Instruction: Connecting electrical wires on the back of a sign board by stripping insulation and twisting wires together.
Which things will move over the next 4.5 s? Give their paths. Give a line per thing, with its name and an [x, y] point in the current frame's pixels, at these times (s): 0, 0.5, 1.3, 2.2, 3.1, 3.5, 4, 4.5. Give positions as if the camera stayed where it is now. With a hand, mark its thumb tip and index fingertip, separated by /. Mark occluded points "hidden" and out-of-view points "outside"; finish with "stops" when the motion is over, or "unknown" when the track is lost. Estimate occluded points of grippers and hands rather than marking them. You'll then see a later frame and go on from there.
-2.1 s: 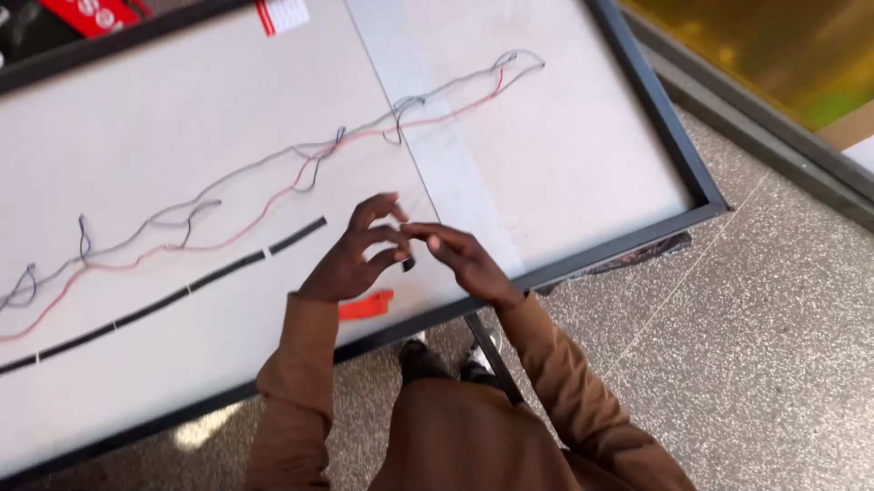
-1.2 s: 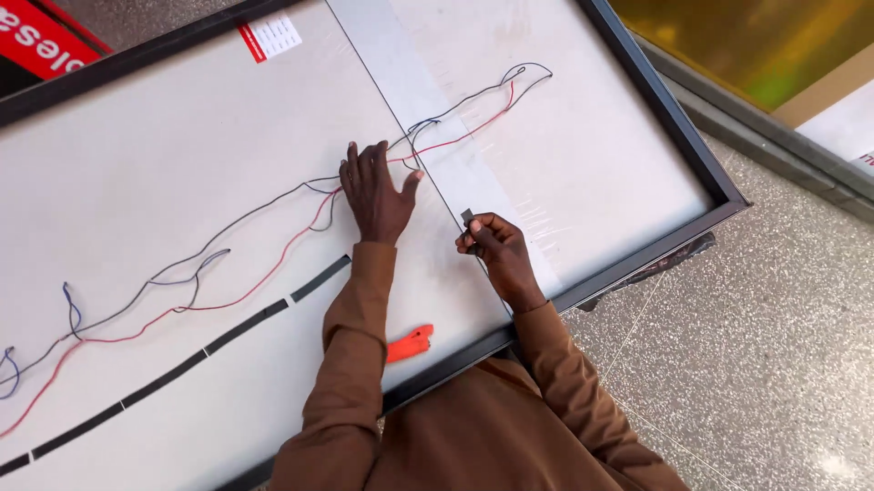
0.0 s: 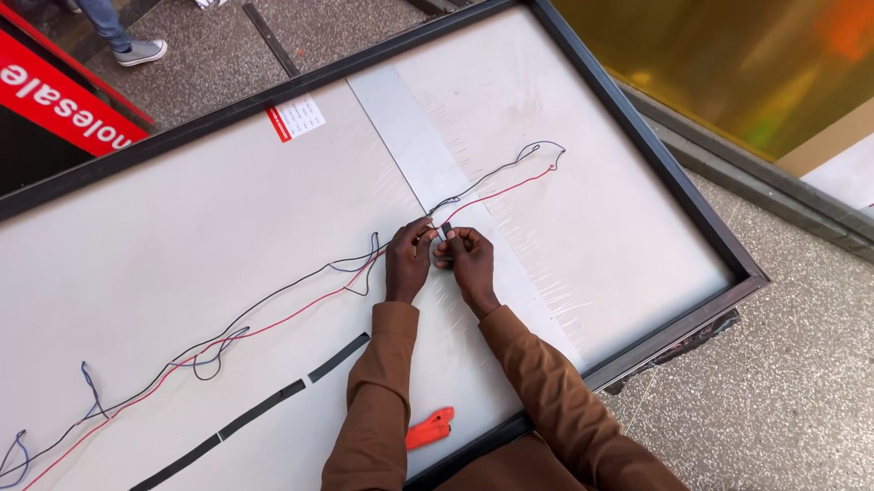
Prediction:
red and black wire harness: [350, 281] [350, 288] [347, 297] [341, 294] [345, 303] stops
black electrical tape strip: [447, 232] [442, 230] [441, 243] [438, 238] [430, 232] [440, 240] [432, 261] [448, 226]
left hand: [430, 232]/[432, 221] [434, 234]/[437, 222] [429, 235]/[439, 234] [435, 242]/[434, 247] [430, 245]/[419, 228] [428, 250]/[441, 249] [426, 236]/[438, 238] [437, 249]/[446, 244]
right hand: [450, 232]/[444, 233] [447, 232]/[440, 228] [439, 246]/[436, 256] [434, 223]/[434, 237] [442, 250]/[441, 245] [453, 261]/[447, 254] [434, 248]/[430, 248] [448, 225]/[449, 232]

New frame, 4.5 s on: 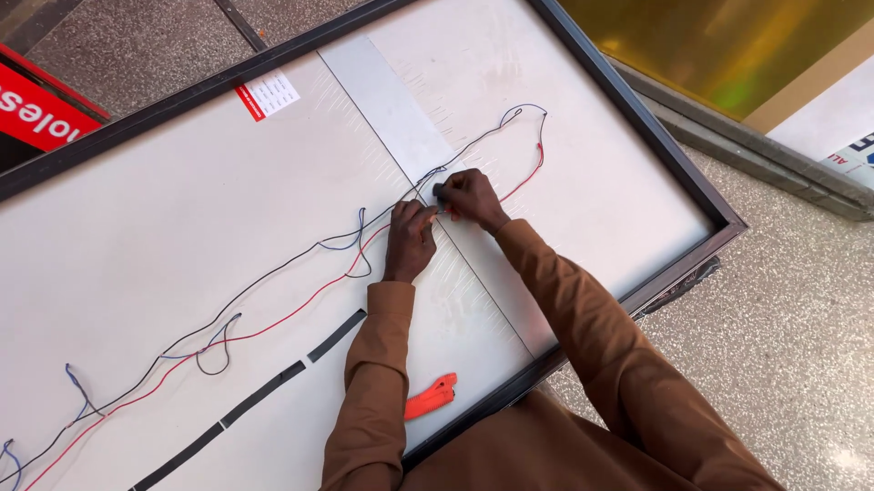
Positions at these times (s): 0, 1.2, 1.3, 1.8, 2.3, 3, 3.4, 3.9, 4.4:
black electrical tape strip: [438, 194] [441, 199] [440, 200] [452, 204] [449, 201] [454, 217] [446, 215] [455, 211] [444, 217]
left hand: [430, 218]/[438, 212] [428, 217]/[440, 212] [427, 221]/[438, 213] [435, 216]/[448, 214] [433, 215]/[448, 217] [445, 218]/[448, 222] [438, 219]/[449, 220] [446, 228]/[452, 223] [435, 219]/[448, 221]
right hand: [439, 193]/[440, 200] [444, 202]/[440, 198] [445, 204]/[438, 200] [472, 219]/[446, 185] [451, 202]/[448, 198] [460, 224]/[443, 177] [452, 221]/[449, 220] [451, 211]/[458, 204] [446, 224]/[449, 221]

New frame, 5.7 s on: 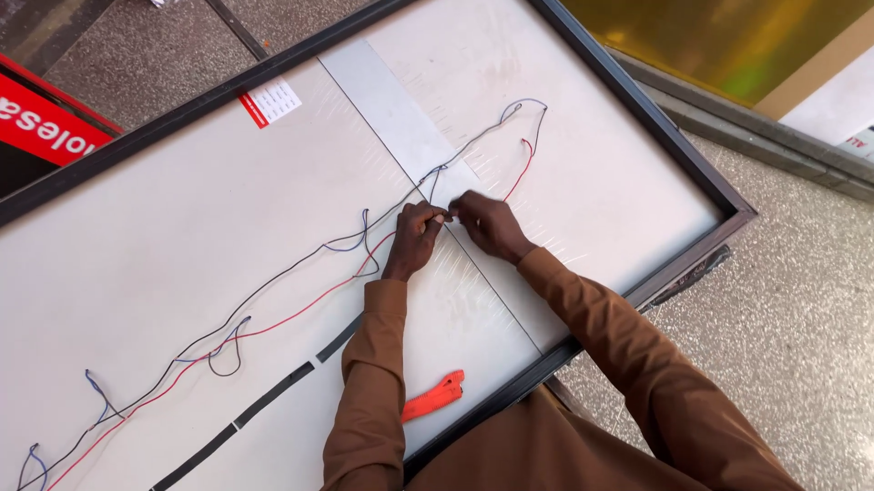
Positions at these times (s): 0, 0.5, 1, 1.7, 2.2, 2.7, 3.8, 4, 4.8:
red and black wire harness: [354, 276] [352, 278] [354, 279] [353, 280] [355, 276] [352, 275] [354, 279] [356, 282] [334, 282]
black electrical tape strip: [449, 214] [458, 216] [458, 231] [446, 217] [462, 229] [452, 226] [458, 225] [460, 225] [428, 223]
left hand: [443, 215]/[452, 217] [452, 226]/[457, 220] [451, 234]/[456, 219] [443, 212]/[448, 209] [454, 230]/[461, 227] [446, 218]/[447, 223] [447, 223]/[441, 210] [451, 228]/[454, 232] [399, 279]/[398, 268]
right hand: [457, 216]/[450, 209] [458, 212]/[451, 207] [465, 228]/[476, 237] [455, 222]/[452, 219] [471, 222]/[464, 232] [456, 233]/[452, 216] [463, 229]/[462, 215] [464, 226]/[460, 218] [422, 273]/[410, 265]

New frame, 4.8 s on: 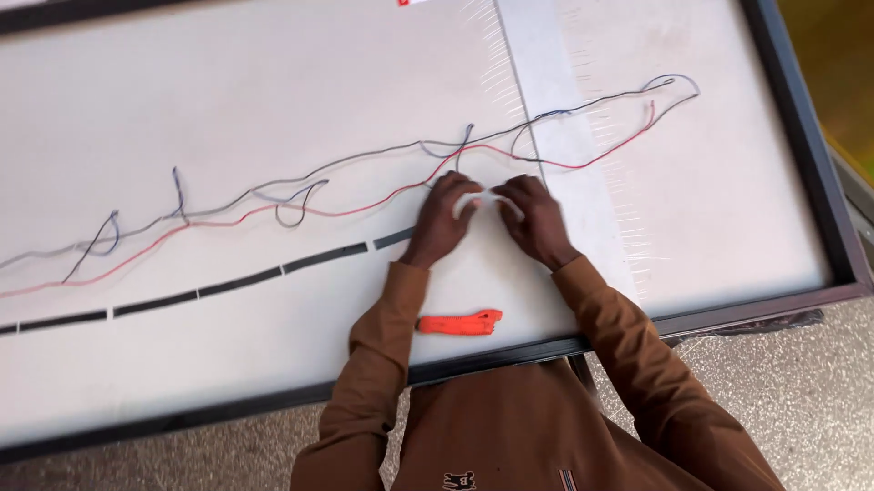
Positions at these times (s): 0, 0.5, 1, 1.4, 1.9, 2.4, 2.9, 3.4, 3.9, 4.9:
black electrical tape strip: [393, 239] [411, 232] [479, 218] [512, 212] [520, 222] [528, 224] [550, 100] [551, 132] [540, 137] [542, 133]
left hand: [480, 200]/[484, 189] [400, 209]/[403, 206] [502, 232]/[491, 211] [524, 217]/[527, 210] [522, 202]/[522, 205] [540, 201]/[542, 196] [510, 130]/[511, 118] [549, 111]/[547, 104] [540, 112]/[546, 108] [542, 123]/[553, 119]
right hand: [503, 204]/[494, 192] [434, 226]/[436, 223] [502, 200]/[495, 206] [530, 205]/[521, 209] [552, 205]/[554, 193] [540, 205]/[537, 208] [560, 90]/[556, 97] [568, 108]/[564, 110] [553, 114]/[549, 119] [550, 125]/[549, 126]

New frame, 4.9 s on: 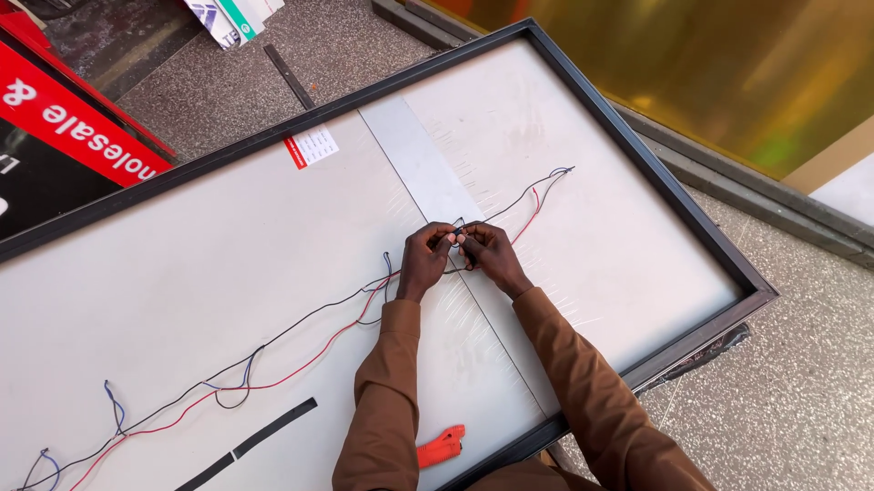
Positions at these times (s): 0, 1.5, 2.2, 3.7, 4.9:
black electrical tape strip: [459, 235] [476, 244] [474, 256] [463, 241] [476, 256]
left hand: [450, 235]/[458, 228] [465, 255]/[475, 249] [466, 247]/[474, 249] [456, 235]/[464, 236] [472, 257]/[484, 259]
right hand: [456, 236]/[456, 236] [470, 232]/[472, 246] [484, 242]/[466, 216] [469, 252]/[466, 252] [485, 257]/[471, 245]

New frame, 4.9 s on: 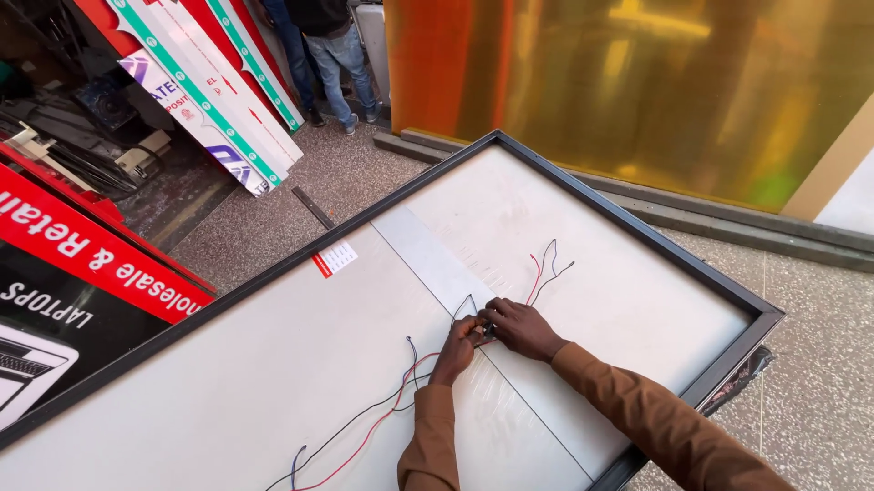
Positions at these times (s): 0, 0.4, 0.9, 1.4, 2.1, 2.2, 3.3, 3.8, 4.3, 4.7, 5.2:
left hand: [485, 329]/[496, 329] [484, 336]/[491, 332] [489, 334]/[491, 323] [491, 329]/[492, 334] [487, 336]/[482, 327] [484, 333]/[484, 323] [483, 338]/[486, 330] [483, 347]/[486, 339] [478, 326]/[481, 331] [478, 345]/[470, 314] [475, 333]/[478, 334]
right hand: [496, 327]/[480, 317] [493, 316]/[489, 315] [493, 317]/[487, 315] [505, 331]/[479, 302] [486, 316]/[480, 319] [484, 321]/[481, 322] [481, 323]/[476, 324] [494, 333]/[476, 315] [493, 336]/[481, 319] [492, 336]/[487, 337] [488, 332]/[491, 339]

